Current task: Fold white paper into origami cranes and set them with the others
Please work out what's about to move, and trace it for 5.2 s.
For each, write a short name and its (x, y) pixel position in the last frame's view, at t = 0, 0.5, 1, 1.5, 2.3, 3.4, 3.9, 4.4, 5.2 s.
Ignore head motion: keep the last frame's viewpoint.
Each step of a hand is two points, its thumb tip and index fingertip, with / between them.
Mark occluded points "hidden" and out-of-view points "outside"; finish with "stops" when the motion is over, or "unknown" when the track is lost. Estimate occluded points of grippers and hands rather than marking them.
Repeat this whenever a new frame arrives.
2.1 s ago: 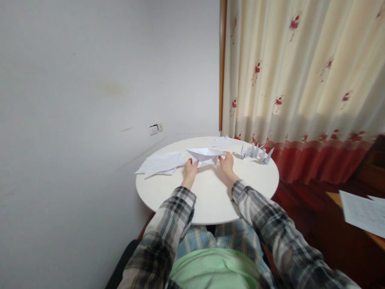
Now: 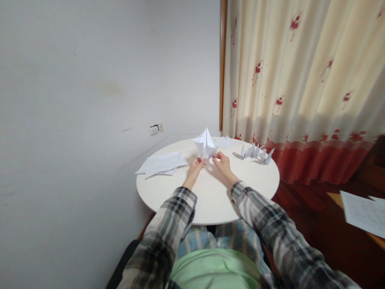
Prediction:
creased white paper sheet: (206, 145) (208, 148) (206, 150) (205, 150) (200, 155) (202, 155) (204, 155) stops
left hand: (207, 159)/(204, 159) (203, 158)/(204, 159) (201, 157)/(202, 159) (202, 157)/(202, 159) (205, 162)/(207, 162) (201, 166)/(204, 160) (201, 167)/(204, 160) (201, 166)/(204, 160) (198, 165)/(201, 160)
right hand: (214, 158)/(215, 159) (213, 161)/(213, 160) (210, 160)/(212, 161) (208, 156)/(210, 162) (211, 160)/(209, 156) (217, 157)/(218, 155) (214, 157)/(218, 154) (217, 161)/(222, 154) (222, 158)/(224, 153)

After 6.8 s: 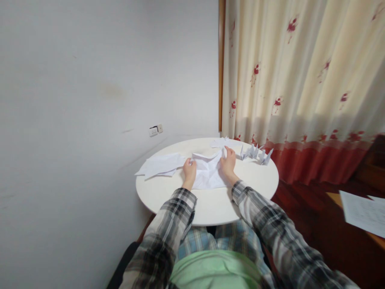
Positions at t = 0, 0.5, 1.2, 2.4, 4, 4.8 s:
creased white paper sheet: (208, 170) (208, 173) (208, 174) (207, 175) (209, 173) (174, 166)
left hand: (194, 162)/(193, 163) (194, 163)/(195, 164) (192, 163)/(193, 165) (188, 156)/(189, 165) unknown
right hand: (223, 159)/(224, 147) (221, 158)/(217, 153) (220, 158)/(217, 158) (218, 158)/(216, 160) (224, 154)/(224, 155) (232, 154)/(230, 156)

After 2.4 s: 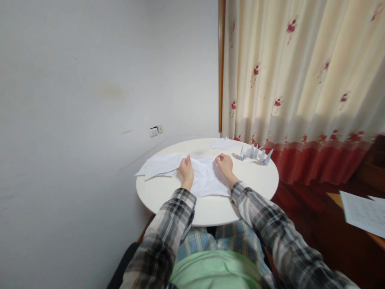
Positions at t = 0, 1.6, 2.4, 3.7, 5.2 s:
creased white paper sheet: (207, 176) (209, 173) (174, 166) (163, 169) (163, 169)
white origami crane: (245, 154) (245, 154) (245, 154) (218, 158) (212, 163)
right hand: (218, 158)/(216, 160) (224, 155)/(224, 155) (232, 154)/(230, 156) (224, 159)/(223, 156) (215, 163)/(218, 160)

